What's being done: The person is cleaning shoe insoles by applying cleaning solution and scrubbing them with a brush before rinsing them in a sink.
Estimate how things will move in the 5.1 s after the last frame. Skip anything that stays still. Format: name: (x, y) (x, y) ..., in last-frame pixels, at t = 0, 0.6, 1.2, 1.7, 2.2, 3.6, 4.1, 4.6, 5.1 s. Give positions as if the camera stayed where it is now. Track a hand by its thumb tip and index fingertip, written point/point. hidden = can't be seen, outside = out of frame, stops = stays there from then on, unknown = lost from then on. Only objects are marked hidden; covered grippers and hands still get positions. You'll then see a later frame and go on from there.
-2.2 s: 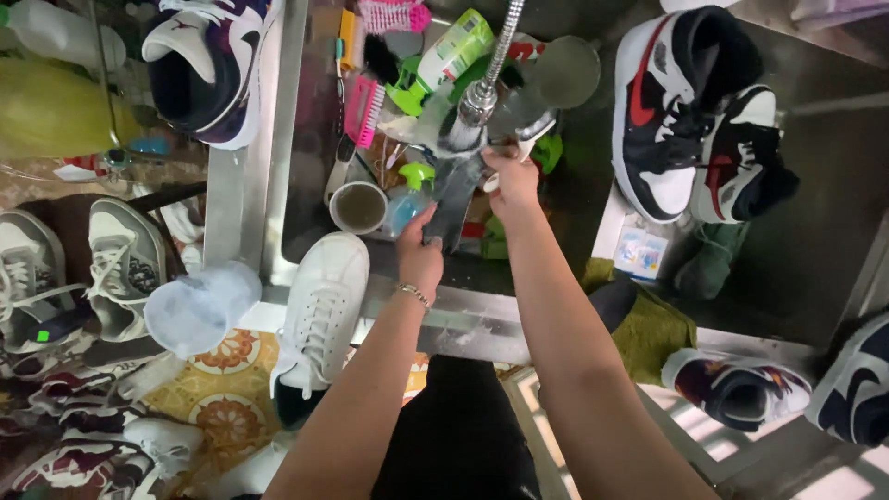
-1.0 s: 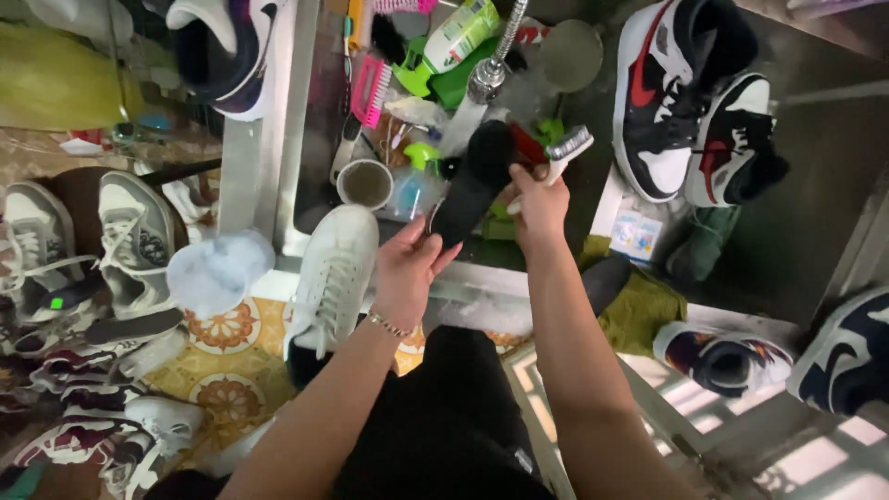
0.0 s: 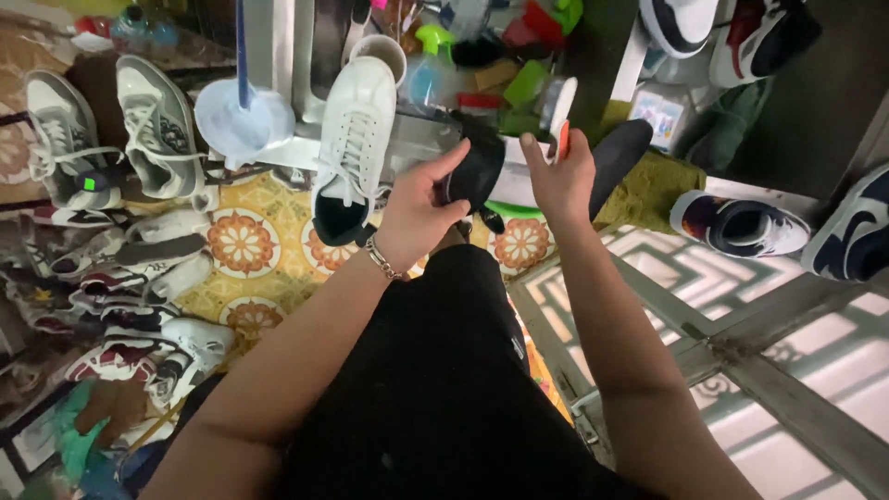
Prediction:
black insole: (476, 160) (545, 143) (552, 188) (510, 229) (474, 318) (412, 359) (404, 389) (367, 381) (348, 399)
white brush with orange grip: (560, 118) (542, 218) (550, 228) (537, 286) (548, 286) (462, 351) (411, 442) (375, 410) (325, 462)
left hand: (461, 200)/(462, 138) (507, 234)/(515, 146) (512, 274)/(523, 181) (489, 303)/(496, 207) (449, 381)/(455, 343) (380, 431)/(375, 360) (384, 456)/(381, 383) (357, 439)/(339, 369) (354, 470)/(303, 428)
right hand: (532, 139)/(551, 151) (544, 226)/(560, 197) (577, 196)/(594, 211) (548, 232)/(589, 268) (560, 230)/(578, 270) (555, 287)/(546, 318) (474, 387)/(475, 406) (411, 363)/(455, 374) (387, 425)/(405, 438)

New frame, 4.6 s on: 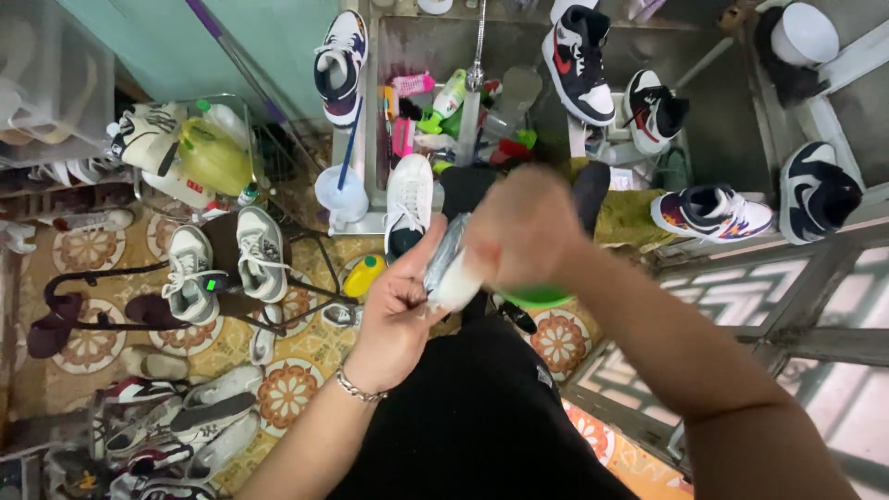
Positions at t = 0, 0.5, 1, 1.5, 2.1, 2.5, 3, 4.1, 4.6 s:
black insole: (456, 229) (450, 205) (446, 199) (466, 216) (483, 193) (474, 204) (475, 199) (468, 186) (473, 191)
white brush with orange grip: (463, 275) (439, 277) (475, 216) (495, 216) (460, 163) stops
red scrub brush: (511, 150) (511, 150) (511, 150) (511, 150) (511, 150) (511, 150) (511, 150) (485, 146) (474, 182)
left hand: (454, 292)/(437, 226) (459, 288)/(423, 244) (454, 283)/(447, 241) (463, 279)/(448, 223) (481, 231)/(474, 209) (475, 234)/(466, 221) (478, 234)/(468, 217) (484, 213)/(463, 199) (488, 218)/(471, 198)
right hand: (480, 230)/(511, 241) (475, 236)/(488, 249) (505, 213)/(517, 229) (509, 197)/(532, 217) (506, 168)/(504, 167) (495, 174)/(499, 170) (485, 184)/(489, 193) (474, 165)/(475, 145) (474, 200)/(464, 182)

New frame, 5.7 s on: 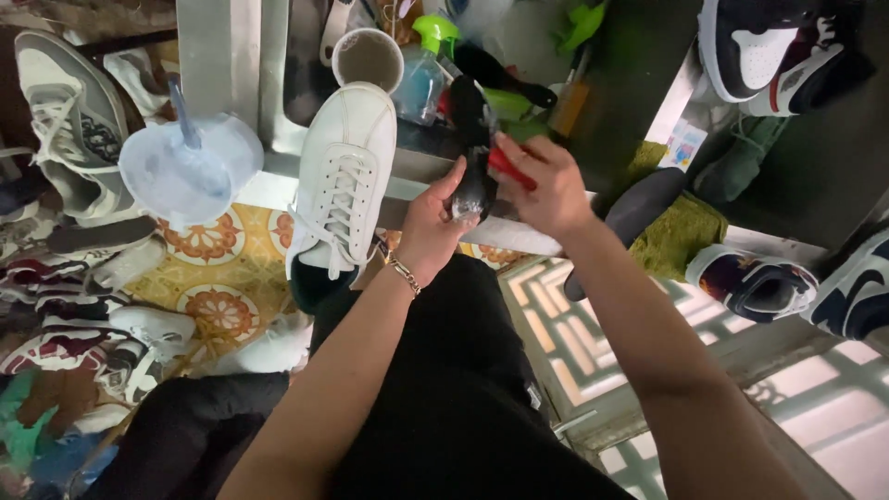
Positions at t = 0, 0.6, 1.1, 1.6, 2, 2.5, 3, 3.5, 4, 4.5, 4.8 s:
black insole: (471, 146) (471, 152) (475, 160) (473, 160) (498, 163) (493, 55) outside (672, 3) outside (647, 252) (612, 306)
red scrub brush: (510, 167) (473, 178) (511, 159) (495, 165) (558, 90) (568, 10) outside (772, 57) outside outside (798, 402)
left hand: (475, 219)/(461, 161) (467, 214)/(469, 175) (473, 217)/(460, 161) (470, 219)/(459, 158) (487, 203)/(481, 136) (482, 133)/(475, 71) (456, 69)/(435, 54) (519, 58)/(517, 37) (629, 146)/(637, 28) (671, 274)/(808, 64) (638, 313)/(723, 138)
right hand: (487, 184)/(485, 157) (471, 196)/(459, 164) (483, 182)/(478, 172) (490, 188)/(481, 163) (537, 94)/(544, 86) (519, 21)/(536, 20) outside (728, 17)/(746, 30) outside outside (668, 299)/(797, 245)

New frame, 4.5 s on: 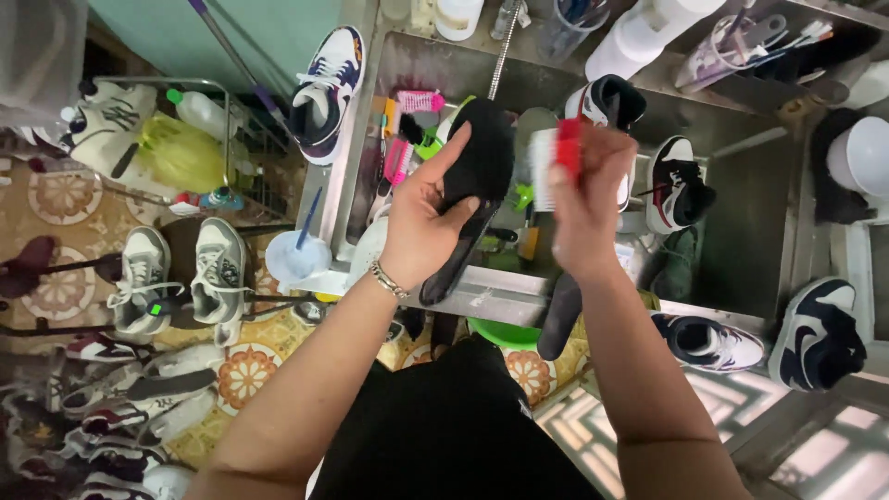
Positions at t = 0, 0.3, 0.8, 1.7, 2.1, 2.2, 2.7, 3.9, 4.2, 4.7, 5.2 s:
black insole: (469, 194) (474, 227) (483, 226) (487, 245) (481, 219) (479, 214) (476, 211) (591, 314) (592, 289) stops
black insole: (560, 317) (560, 317) (560, 317) (560, 317) (560, 317) (560, 317) (560, 317) (504, 268) (468, 237) (435, 265) (457, 265)
red scrub brush: (558, 162) (499, 204) (515, 211) (522, 206) (608, 210) (584, 232) (548, 269) (610, 355) (578, 292) (469, 180) (470, 260)
left hand: (485, 206)/(464, 131) (485, 230)/(471, 155) (484, 241)/(475, 170) (484, 237)/(476, 162) (471, 224)/(449, 151) (472, 223)/(448, 153) (480, 200)/(444, 141) (479, 301)/(474, 296) (457, 269)/(454, 276) (442, 303)/(434, 283) (464, 300)/(452, 268)
right hand: (552, 170)/(576, 131) (490, 218)/(504, 179) (497, 236)/(502, 205) (513, 229)/(514, 200) (597, 215)/(606, 199) (565, 237)/(566, 224) (507, 294)/(521, 269) (587, 345)/(616, 355) (546, 291)/(579, 283) (475, 169)/(468, 170) (459, 275)/(460, 257)

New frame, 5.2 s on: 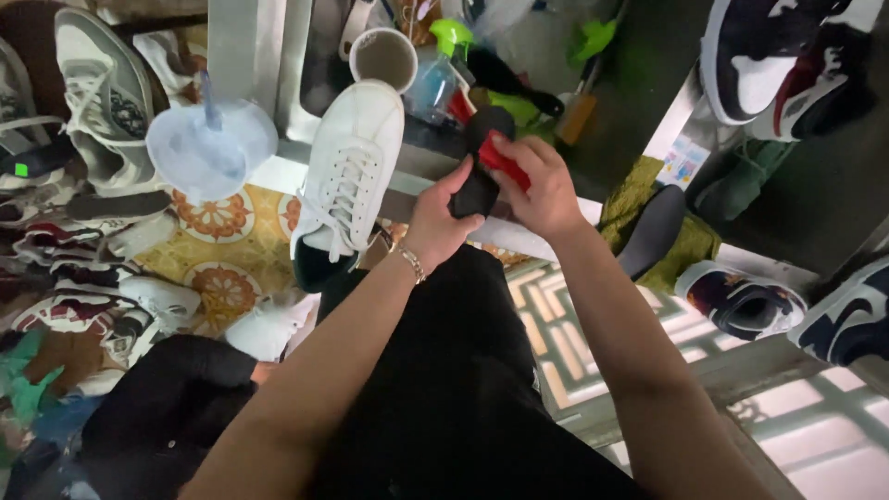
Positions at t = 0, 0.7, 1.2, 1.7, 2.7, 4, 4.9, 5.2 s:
black insole: (481, 160) (500, 138) (505, 148) (503, 148) (486, 183) (513, 187) (518, 189) (500, 202)
red scrub brush: (503, 160) (495, 175) (490, 198) (481, 219) (501, 1) (493, 196) (494, 186) (553, 168)
left hand: (483, 216)/(471, 161) (482, 215)/(474, 153) (491, 221)/(481, 151) (483, 229)/(474, 163) (463, 243)/(464, 191) (484, 225)/(468, 204) stops
right hand: (482, 178)/(488, 153) (487, 185)/(489, 165) (488, 212)/(488, 194) (488, 223)/(486, 210) outside (491, 211)/(493, 192) (502, 196)/(501, 183) (540, 186)/(546, 173)

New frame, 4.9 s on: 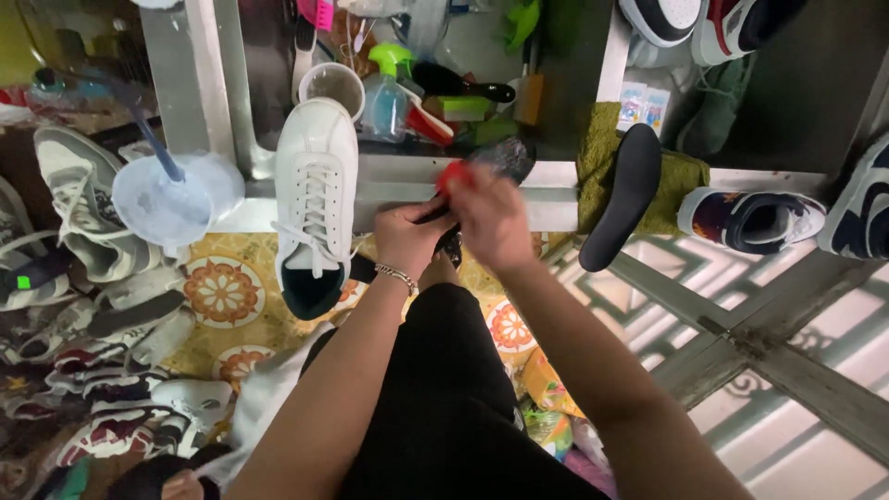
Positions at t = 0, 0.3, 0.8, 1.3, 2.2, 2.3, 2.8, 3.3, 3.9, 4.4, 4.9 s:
black insole: (483, 178) (470, 194) (474, 187) (484, 180) (463, 191) (486, 178) (476, 189) (441, 193) (517, 91) (556, 50) (590, 44)
red scrub brush: (457, 179) (506, 145) (483, 166) (461, 188) (481, 136) (466, 171) (478, 41) (494, 49) (592, 94) (599, 97) (542, 158)
left hand: (460, 213)/(441, 198) (461, 215)/(440, 201) (458, 216)/(440, 200) (459, 214)/(438, 199) (458, 214)/(441, 198) (460, 213)/(441, 197) (444, 222)/(443, 204) (452, 247)/(431, 192) (526, 176)/(491, 65) (533, 189)/(505, 58) (556, 212)/(537, 66)
right hand: (468, 186)/(463, 174) (500, 165)/(499, 150) (479, 186)/(472, 172) (476, 195)/(458, 185) (468, 168)/(465, 161) (474, 178)/(463, 174) (488, 25)/(485, 20) (493, 51)/(496, 14) (553, 139)/(558, 100) (587, 138)/(589, 113) (551, 177)/(555, 157)

